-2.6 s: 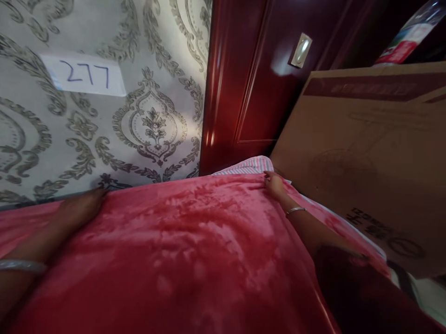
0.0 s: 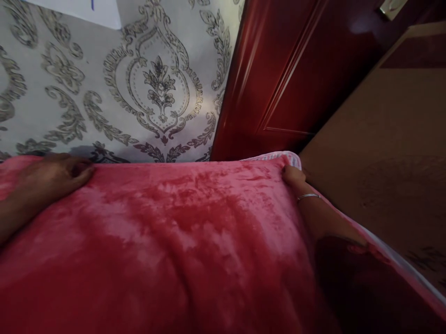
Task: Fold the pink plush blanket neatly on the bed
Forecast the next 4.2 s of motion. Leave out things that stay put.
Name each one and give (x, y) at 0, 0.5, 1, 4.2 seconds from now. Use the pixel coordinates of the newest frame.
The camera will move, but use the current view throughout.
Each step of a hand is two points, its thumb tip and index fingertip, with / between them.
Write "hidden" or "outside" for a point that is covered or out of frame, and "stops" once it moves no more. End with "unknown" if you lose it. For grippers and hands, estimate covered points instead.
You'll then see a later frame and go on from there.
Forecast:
pink plush blanket: (160, 255) (158, 259) (159, 263) outside
right hand: (283, 172)/(282, 170) (282, 172)/(283, 170) (268, 166)/(267, 166) (267, 229)/(261, 216)

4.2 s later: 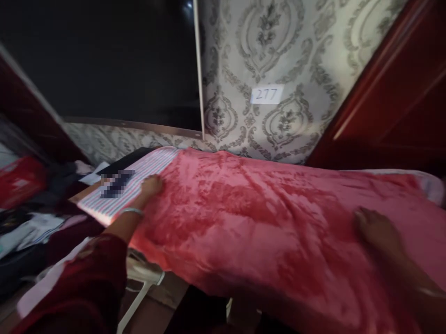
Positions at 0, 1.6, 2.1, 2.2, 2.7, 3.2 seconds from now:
pink plush blanket: (286, 227) (243, 219) (243, 202) (245, 201) (251, 199) (258, 206)
right hand: (355, 210)/(352, 207) (372, 263)/(370, 251) (416, 271)/(410, 253) outside outside outside

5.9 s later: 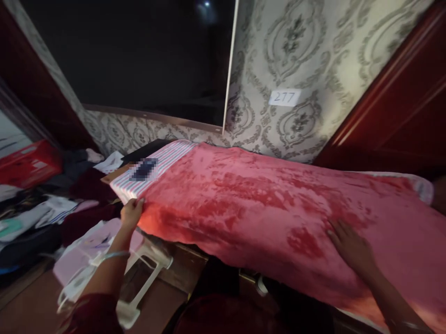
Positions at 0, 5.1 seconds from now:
pink plush blanket: (286, 213) (249, 192)
left hand: (142, 200)/(140, 205) (185, 179)/(182, 170)

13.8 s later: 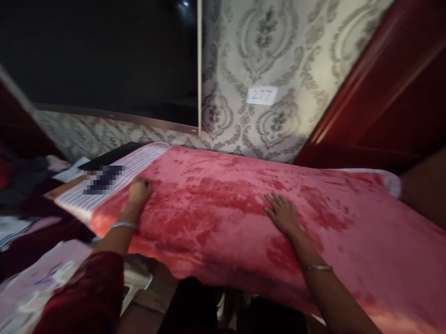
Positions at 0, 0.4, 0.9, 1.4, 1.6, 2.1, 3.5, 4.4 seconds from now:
left hand: (150, 184)/(153, 186) (149, 179)/(148, 183) (161, 179)/(156, 172) (160, 179)/(156, 174) (160, 179)/(155, 173) (219, 192)/(219, 190) (223, 187)/(222, 191) (223, 189)/(221, 193)
right hand: (266, 207)/(265, 196) (266, 206)/(266, 194) (266, 205)/(267, 194) (266, 205)/(267, 194) (266, 205)/(267, 193) (283, 211)/(278, 205) (273, 205)/(270, 204) (279, 203)/(273, 205)

